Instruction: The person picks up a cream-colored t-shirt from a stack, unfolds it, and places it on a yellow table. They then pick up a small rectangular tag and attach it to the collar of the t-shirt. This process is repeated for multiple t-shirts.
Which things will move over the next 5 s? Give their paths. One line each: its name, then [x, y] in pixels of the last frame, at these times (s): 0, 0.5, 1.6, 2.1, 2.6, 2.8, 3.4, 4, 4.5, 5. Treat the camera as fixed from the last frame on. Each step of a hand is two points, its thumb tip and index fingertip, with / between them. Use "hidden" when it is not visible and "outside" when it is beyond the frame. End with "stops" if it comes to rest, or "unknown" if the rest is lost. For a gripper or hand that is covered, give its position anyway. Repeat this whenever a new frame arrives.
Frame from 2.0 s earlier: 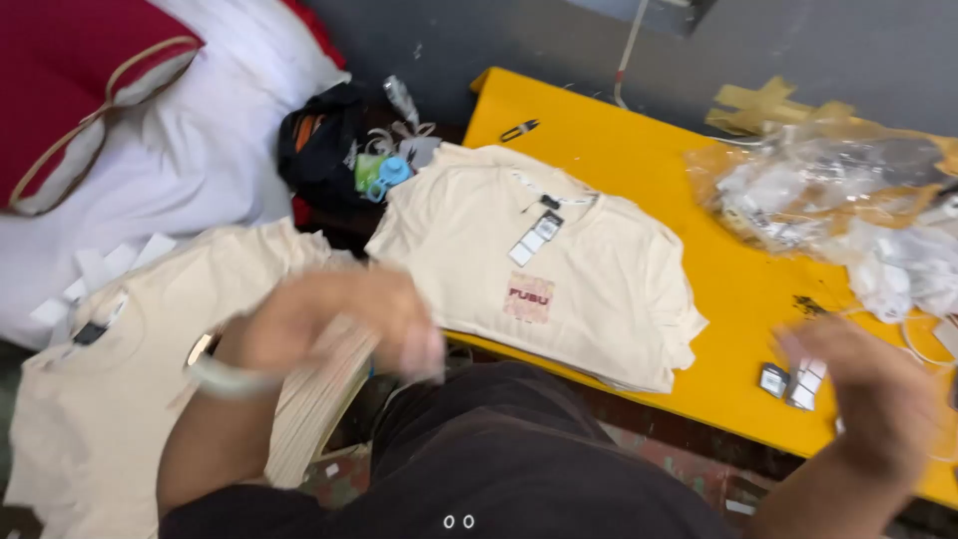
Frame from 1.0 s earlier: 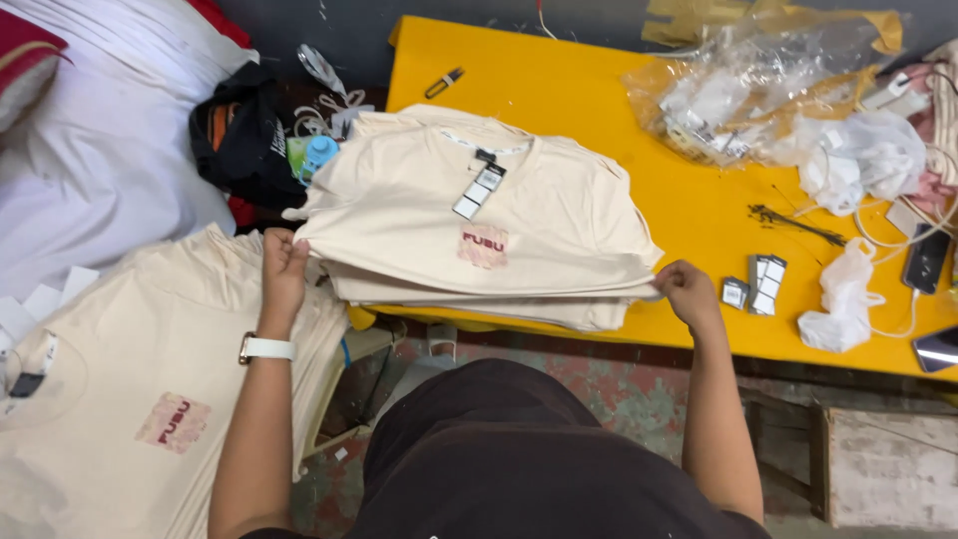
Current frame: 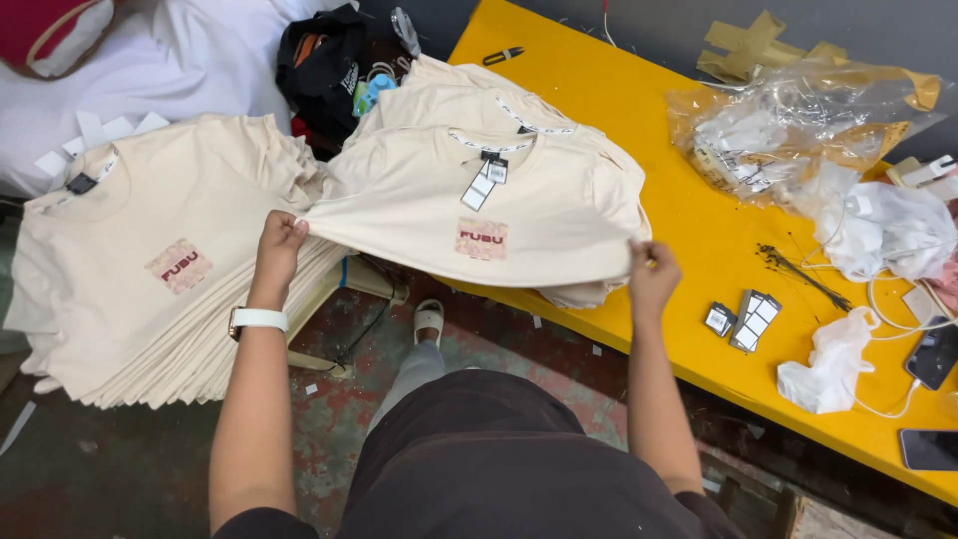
cream FUBU t-shirt: [479, 210] [427, 206] [431, 146] [389, 162] [253, 57] [357, 395] [68, 228] [294, 169] stops
left hand: [301, 222]/[299, 223] [178, 173]/[162, 172] [199, 26]/[172, 11] [75, 109]/[86, 83] outside [159, 483]/[169, 470] outside [240, 409]/[225, 410] [376, 186]/[370, 160] [368, 174]/[360, 167]
right hand: [635, 241]/[638, 246] [666, 96]/[668, 105] [683, 141]/[659, 96] [656, 86]/[655, 69] [596, 55]/[612, 11] [485, 252]/[470, 257] outside/[171, 2] [366, 279]/[366, 281] [500, 319]/[503, 330] [578, 284]/[609, 284]

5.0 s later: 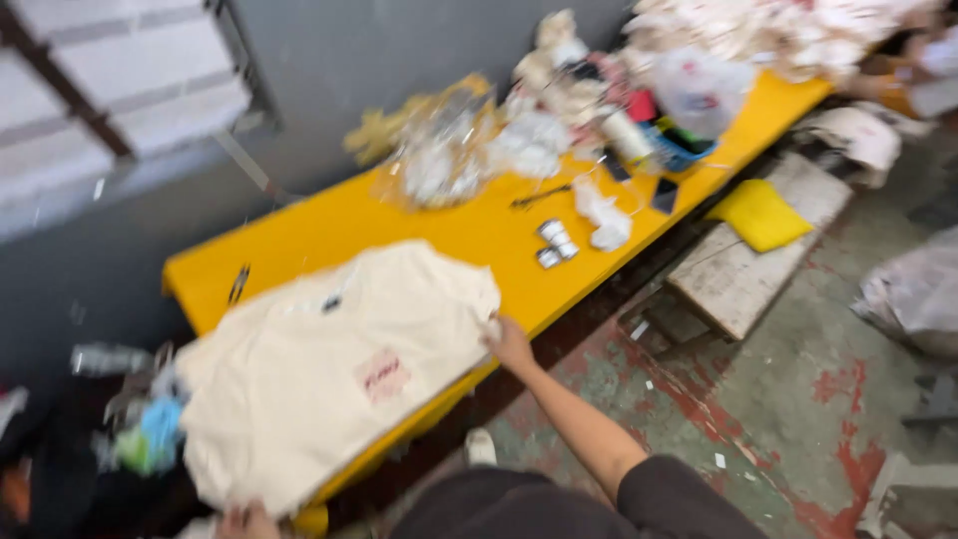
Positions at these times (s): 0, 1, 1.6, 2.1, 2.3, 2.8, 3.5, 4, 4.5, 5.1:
small barcode tag: [548, 258] [548, 258] [541, 263] [519, 257] [522, 265] [541, 243] [486, 249] [515, 227] [443, 281] [358, 314]
long black-and-white tag: [560, 240] [560, 240] [560, 240] [560, 240] [558, 240] [565, 231] [487, 264] [513, 227] [442, 299] [363, 332]
thin black tag string: hidden hidden hidden hidden hidden hidden hidden [485, 209] [445, 236] [361, 293]
left hand: [254, 485]/[238, 491] [389, 380]/[384, 369] [531, 281]/[529, 280] [521, 252]/[515, 252] [523, 255]/[519, 257] [539, 232]/[535, 236] [482, 244]/[478, 228] [506, 224]/[520, 208] [434, 283]/[424, 256] [345, 315]/[340, 297]
right hand: [482, 336]/[492, 313] [531, 267]/[543, 248] [539, 267]/[551, 251] [551, 222]/[557, 207] [553, 218]/[557, 213] [554, 207]/[551, 200] [563, 187]/[559, 183] [524, 198]/[517, 189] [455, 225]/[448, 215] [356, 298]/[352, 293]

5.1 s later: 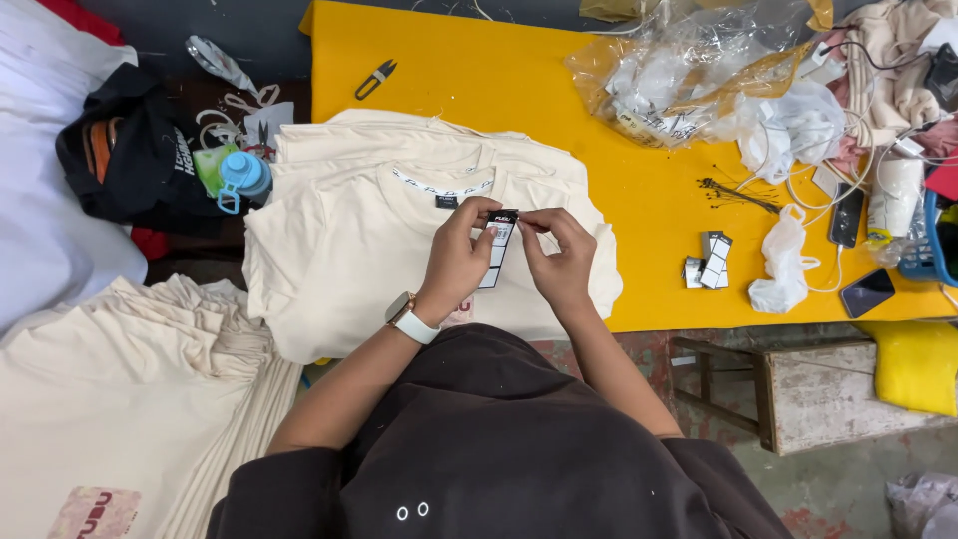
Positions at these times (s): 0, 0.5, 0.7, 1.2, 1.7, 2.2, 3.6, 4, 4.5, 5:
small barcode tag: [500, 228] [479, 209] [469, 204] [455, 218] [442, 231] [446, 231] [447, 236] [445, 229] [449, 243] [453, 255]
long black-and-white tag: [494, 255] [477, 215] [467, 209] [452, 235] [439, 257] [444, 260] [447, 266] [445, 235] [442, 258] [440, 279]
thin black tag string: [527, 222] [495, 212] [485, 207] [478, 224] [468, 214] [482, 227] [485, 233] [487, 240] [465, 241] [466, 231]
left hand: [490, 228]/[500, 205] [465, 218]/[484, 203] [457, 213]/[475, 198] [442, 234]/[466, 223] [434, 233]/[437, 210] [441, 233]/[442, 211] [444, 238]/[445, 217] [432, 240]/[442, 219] [444, 258]/[462, 254] [446, 210]/[447, 207]
right hand: [516, 221]/[518, 215] [492, 217]/[496, 193] [486, 211]/[491, 188] [468, 228]/[467, 208] [466, 214]/[476, 189] [459, 221]/[455, 216] [463, 222]/[458, 234] [456, 229]/[460, 216] [467, 216]/[464, 218] [478, 218]/[482, 187]

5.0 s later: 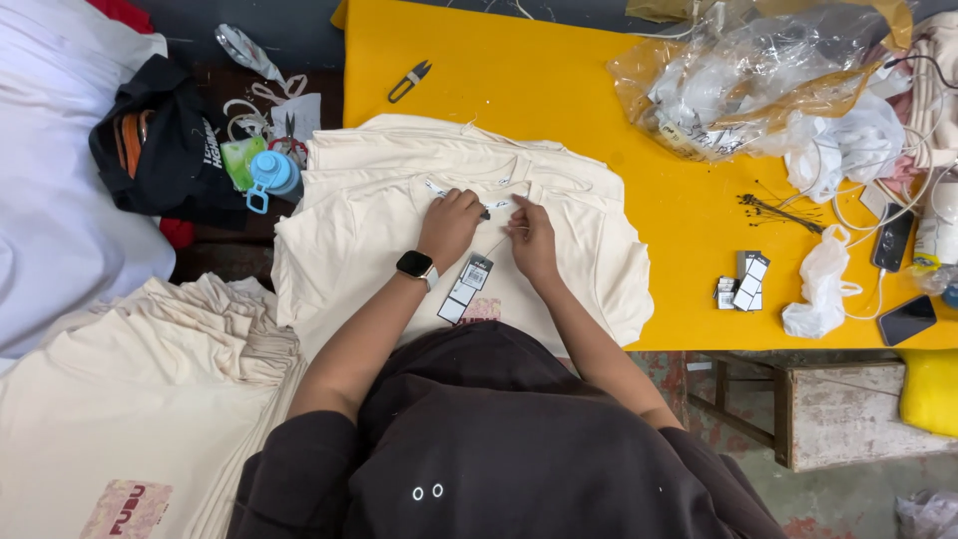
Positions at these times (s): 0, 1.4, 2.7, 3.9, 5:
small barcode tag: [476, 273] [476, 273] [459, 240] stops
long black-and-white tag: [463, 295] [463, 295] [466, 272] stops
thin black tag string: [497, 240] [493, 227] [458, 221] [459, 226] [460, 234]
left hand: [478, 218]/[479, 214] [478, 222]/[486, 212] [454, 223]/[453, 216] [451, 225]/[452, 220] [456, 240]/[460, 242]
right hand: [510, 226]/[516, 195] [496, 225]/[497, 207] [464, 212]/[464, 213] [466, 218]/[465, 221] [466, 232]/[469, 239]

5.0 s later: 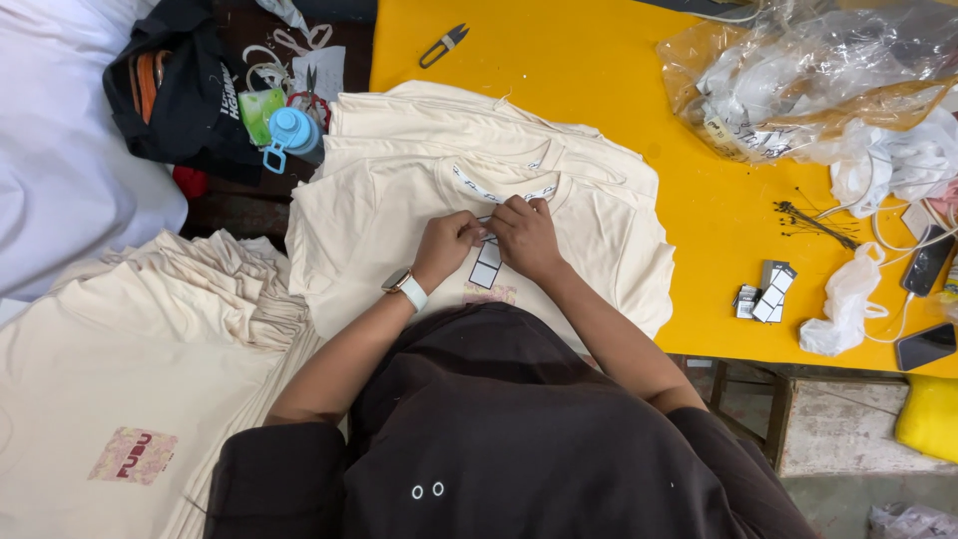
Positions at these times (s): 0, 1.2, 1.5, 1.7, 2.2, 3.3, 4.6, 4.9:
black thread snips: [443, 45] [471, 21] [498, 167] [493, 178] [494, 192] [459, 168] [488, 192] [475, 133]
left hand: [479, 230]/[482, 232] [458, 41]/[458, 23] [500, 184]/[489, 169] [497, 215]/[483, 176] [502, 209]/[486, 189] [466, 172]/[455, 175] [484, 198]/[475, 192] [480, 140]/[466, 121]
right hand: [491, 223]/[492, 230] [509, 196]/[509, 185] [499, 208]/[510, 191] [507, 209]/[507, 193] [515, 195]/[515, 198] [492, 202]/[490, 196] [501, 185]/[506, 188] [607, 177]/[597, 179]

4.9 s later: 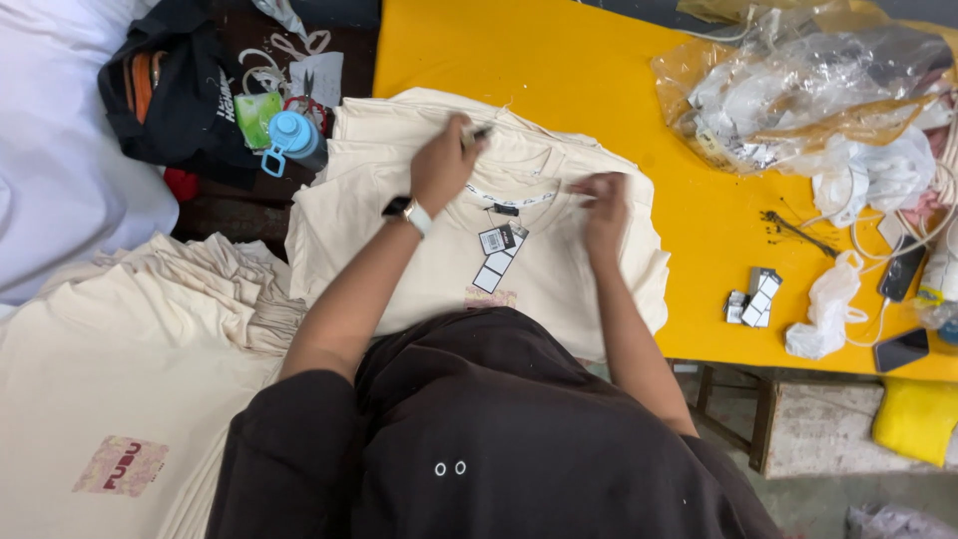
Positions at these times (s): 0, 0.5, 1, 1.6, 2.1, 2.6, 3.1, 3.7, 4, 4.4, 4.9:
cream FUBU t-shirt: [482, 269] [488, 271] [489, 269] [510, 314] [377, 472] [374, 483] outside outside [105, 493] stops
black thread snips: [476, 136] [487, 72] stops
left hand: [482, 143]/[467, 124] [452, 115]/[457, 93] [302, 342]/[303, 339] [274, 446]/[262, 462] outside outside outside outside outside [335, 434]/[332, 412] [421, 332]/[406, 311]
right hand: [606, 181]/[596, 182] [609, 356]/[632, 360] [600, 370]/[598, 360] [772, 284]/[778, 287] [674, 268]/[690, 267] [526, 373]/[502, 374] [477, 455]/[457, 472] [137, 461]/[105, 494] [344, 390]/[331, 382] [417, 416]/[416, 397] [694, 344]/[708, 335]

